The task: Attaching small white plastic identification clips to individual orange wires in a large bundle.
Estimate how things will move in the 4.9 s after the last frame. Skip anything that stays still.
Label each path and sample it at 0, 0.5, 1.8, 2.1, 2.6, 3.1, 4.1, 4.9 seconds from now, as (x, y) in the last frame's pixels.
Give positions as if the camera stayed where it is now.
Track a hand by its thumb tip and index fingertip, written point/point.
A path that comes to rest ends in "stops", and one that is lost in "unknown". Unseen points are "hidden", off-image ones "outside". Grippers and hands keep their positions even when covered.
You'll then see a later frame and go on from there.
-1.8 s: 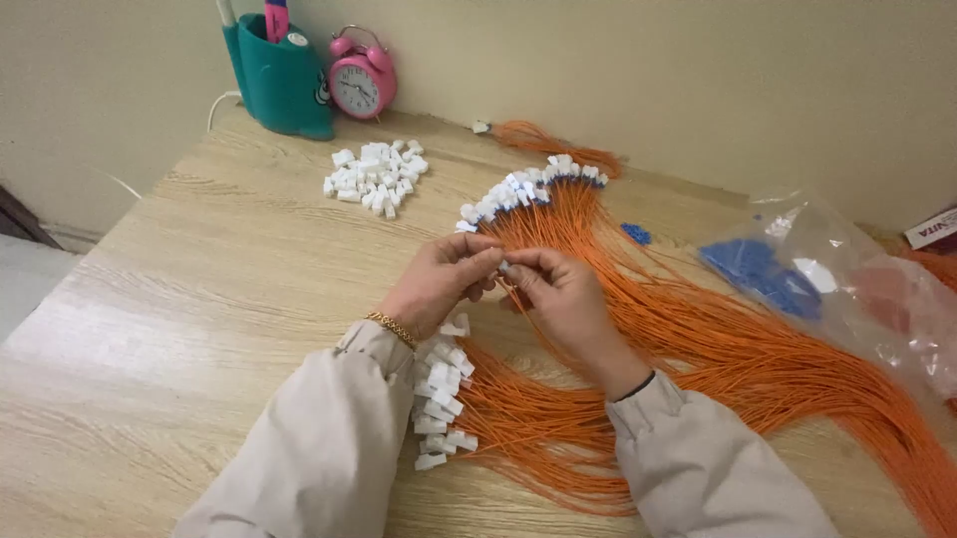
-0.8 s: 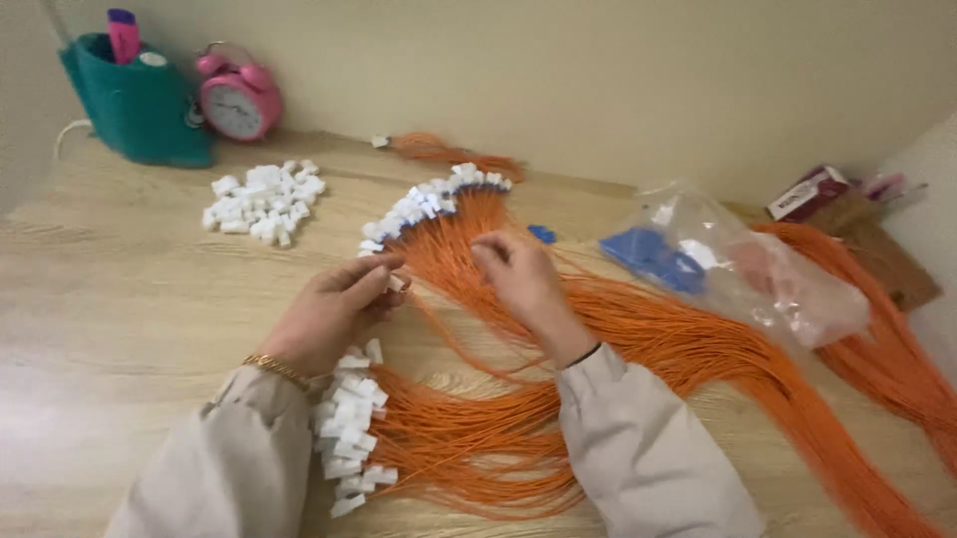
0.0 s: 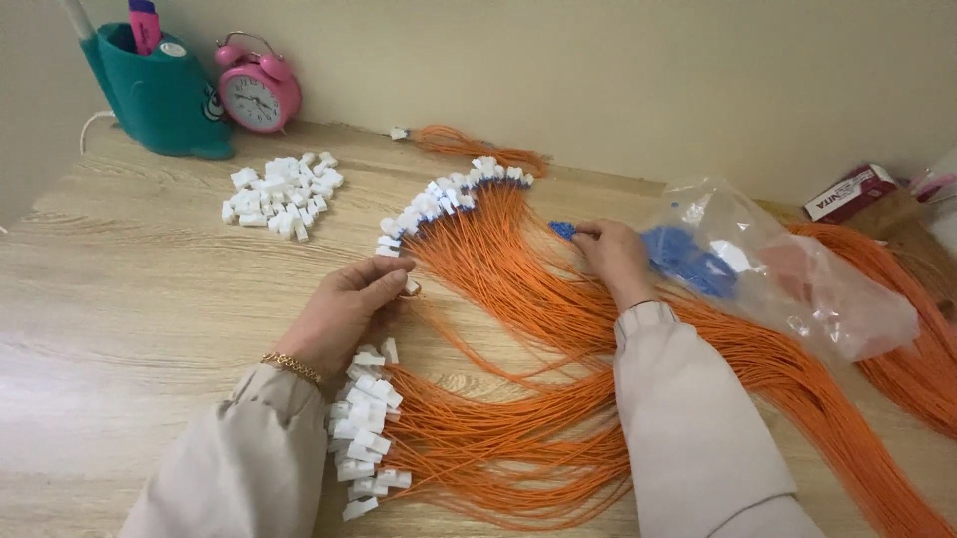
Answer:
small blue plastic clip: hidden (587, 236) (414, 287) (414, 286) (415, 289) (414, 290) (414, 287) hidden
right hand: (578, 238)/(579, 228) (581, 242)/(588, 235) (415, 288)/(406, 277) (418, 284)/(408, 275) (417, 285)/(410, 274) (420, 286)/(411, 281) (416, 285)/(409, 275) (418, 289)/(409, 283)

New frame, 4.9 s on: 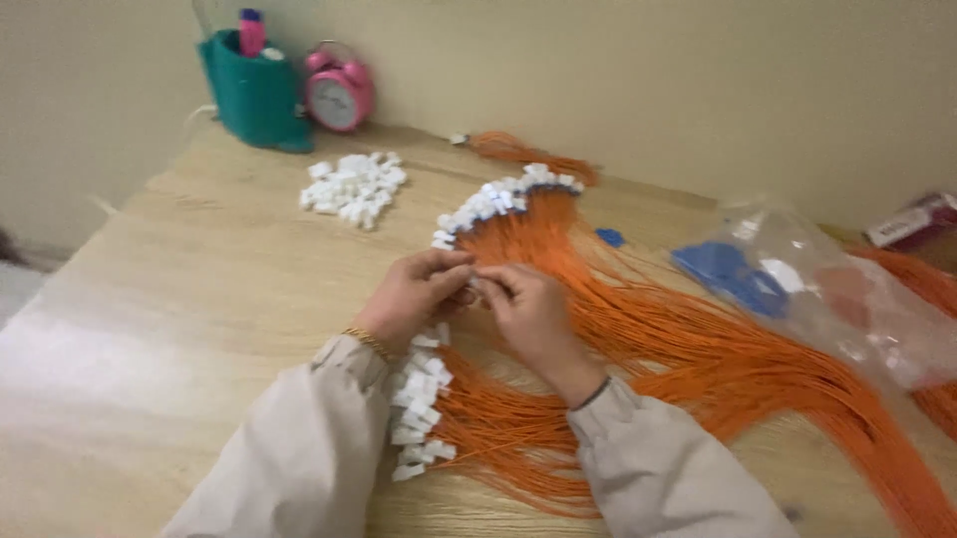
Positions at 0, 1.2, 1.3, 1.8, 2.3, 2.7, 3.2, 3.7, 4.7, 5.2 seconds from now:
orange wire with white connector: (473, 281) (452, 266) (451, 266) (452, 258) (463, 265) (467, 266) (468, 270) (471, 272) (468, 277) hidden
small blue plastic clip: hidden hidden hidden (525, 247) (482, 275) (473, 273) (472, 280) (476, 280) hidden hidden
left hand: (469, 271)/(471, 260) (457, 280)/(464, 247) (459, 280)/(468, 246) (461, 268)/(463, 237) (458, 257)/(462, 241) (460, 263)/(466, 248) (464, 267)/(469, 248) (466, 268)/(471, 249) (465, 266)/(467, 253) (452, 268)/(458, 249)
right hand: (479, 281)/(471, 275) (626, 244)/(622, 241) (642, 231)/(643, 230) (532, 249)/(526, 236) (488, 283)/(485, 267) (478, 280)/(478, 267) (474, 281)/(474, 271) (475, 281)/(474, 266) (471, 280)/(469, 266) (465, 331)/(460, 327)

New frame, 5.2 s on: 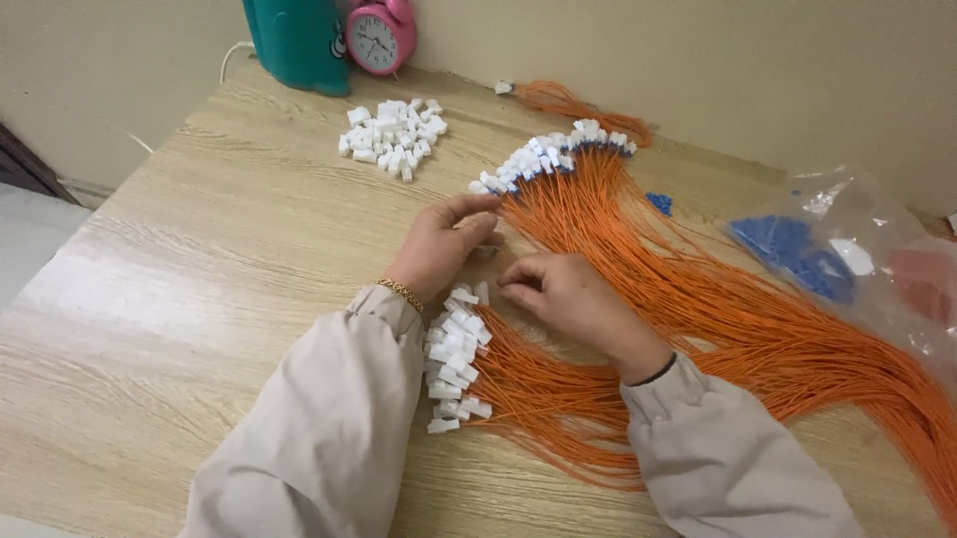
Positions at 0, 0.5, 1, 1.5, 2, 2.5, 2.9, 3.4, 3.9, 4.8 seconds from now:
small blue plastic clip: hidden hidden hidden hidden hidden (656, 202) (586, 225) (530, 246) (525, 245) (522, 251)
left hand: (495, 225)/(502, 205) (507, 219)/(513, 222) (506, 236)/(514, 229) (500, 239)/(510, 219) (501, 242)/(511, 225) (500, 241)/(508, 224) (501, 238)/(510, 221) stops
right hand: (506, 292)/(501, 288) (500, 318)/(505, 317) (540, 264)/(534, 262) (671, 219)/(671, 214) (679, 218)/(677, 220) (660, 206)/(656, 190) (595, 226)/(583, 208) (538, 237)/(529, 249) (531, 237)/(523, 244) (524, 243)/(518, 238)

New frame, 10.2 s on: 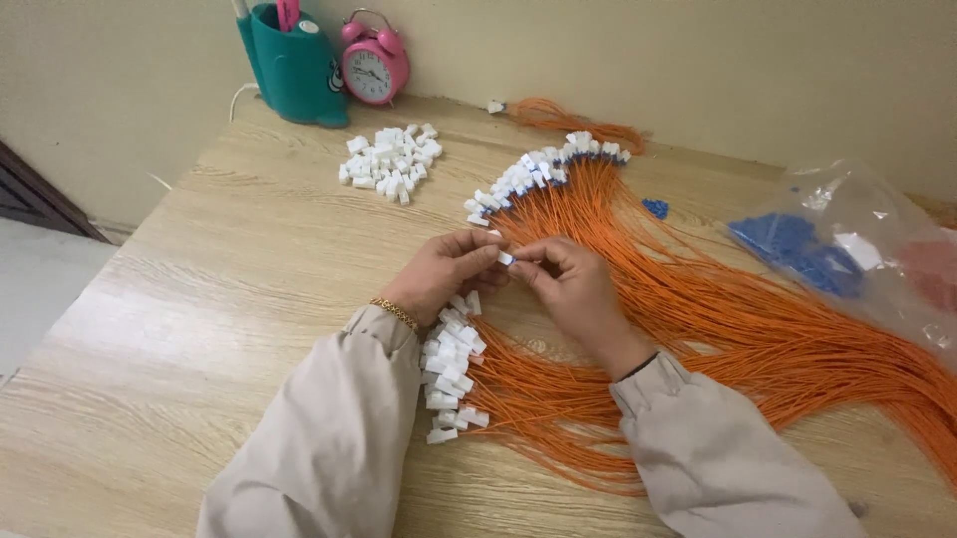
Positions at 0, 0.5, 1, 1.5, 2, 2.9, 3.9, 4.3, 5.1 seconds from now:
orange wire with white connector: (504, 259) (507, 274) (501, 250) (496, 240) (496, 240) (496, 240) (496, 240) (496, 240) hidden
left hand: (496, 249)/(505, 241) (501, 265)/(507, 256) (499, 254)/(505, 236) (484, 263)/(495, 256) (479, 241)/(502, 260) (487, 263)/(496, 247) (493, 263)/(502, 247) stops
right hand: (510, 269)/(508, 257) (511, 280)/(509, 268) (504, 283)/(496, 272) (494, 347)/(512, 347) (506, 335)/(514, 334) (508, 298)/(511, 295) (663, 215)/(662, 206) (676, 212)/(671, 198) (685, 200)/(683, 201)

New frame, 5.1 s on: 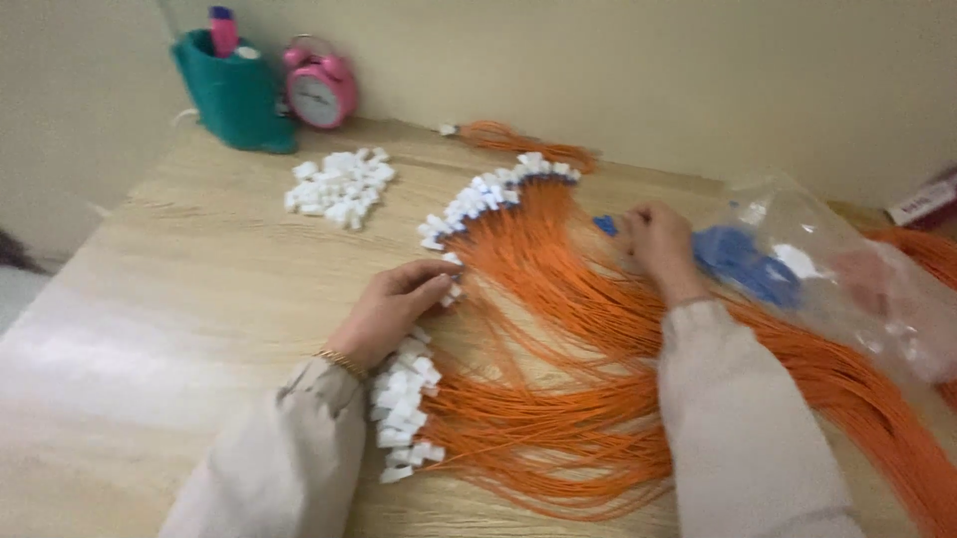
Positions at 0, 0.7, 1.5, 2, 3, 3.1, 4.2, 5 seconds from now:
right hand: (631, 215)/(631, 216) (467, 292)/(460, 286) (462, 306)/(461, 298) (465, 297)/(460, 294) (455, 293)/(451, 287) (456, 292)/(453, 287) (457, 294)/(455, 291) (456, 296)/(451, 277)

